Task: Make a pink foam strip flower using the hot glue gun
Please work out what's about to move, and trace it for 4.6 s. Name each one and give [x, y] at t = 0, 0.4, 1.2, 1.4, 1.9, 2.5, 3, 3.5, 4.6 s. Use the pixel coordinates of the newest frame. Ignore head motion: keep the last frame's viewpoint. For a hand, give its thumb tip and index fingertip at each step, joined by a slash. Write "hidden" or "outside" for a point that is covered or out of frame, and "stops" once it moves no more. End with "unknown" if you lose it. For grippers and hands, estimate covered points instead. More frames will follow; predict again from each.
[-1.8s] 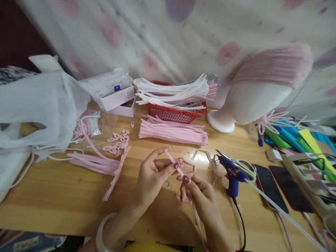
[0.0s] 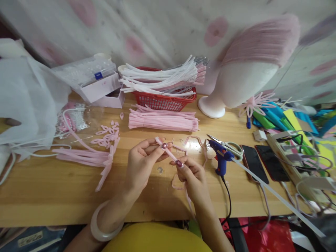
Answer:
pink foam strip: [178, 164] [180, 163] [160, 152] [160, 152] [160, 152] [160, 152] [160, 152] [160, 152] hidden
pink foam strip: hidden hidden [191, 155] [187, 154] [189, 155] [186, 158] [174, 155] [170, 144] [161, 157]
left hand: [169, 143]/[164, 141] [170, 145]/[166, 142] [162, 147]/[160, 140] [179, 153]/[181, 166] [192, 176]/[181, 177] [191, 171]/[187, 161] [182, 164]/[178, 159] [174, 156]/[169, 154] [162, 139]/[162, 144]
right hand: [177, 161]/[172, 166] [178, 160]/[173, 166] [196, 153]/[188, 147] [192, 157]/[183, 151] [190, 157]/[183, 150] [188, 149]/[184, 137] [181, 150]/[177, 144] [172, 159]/[165, 164] [165, 169]/[166, 184]

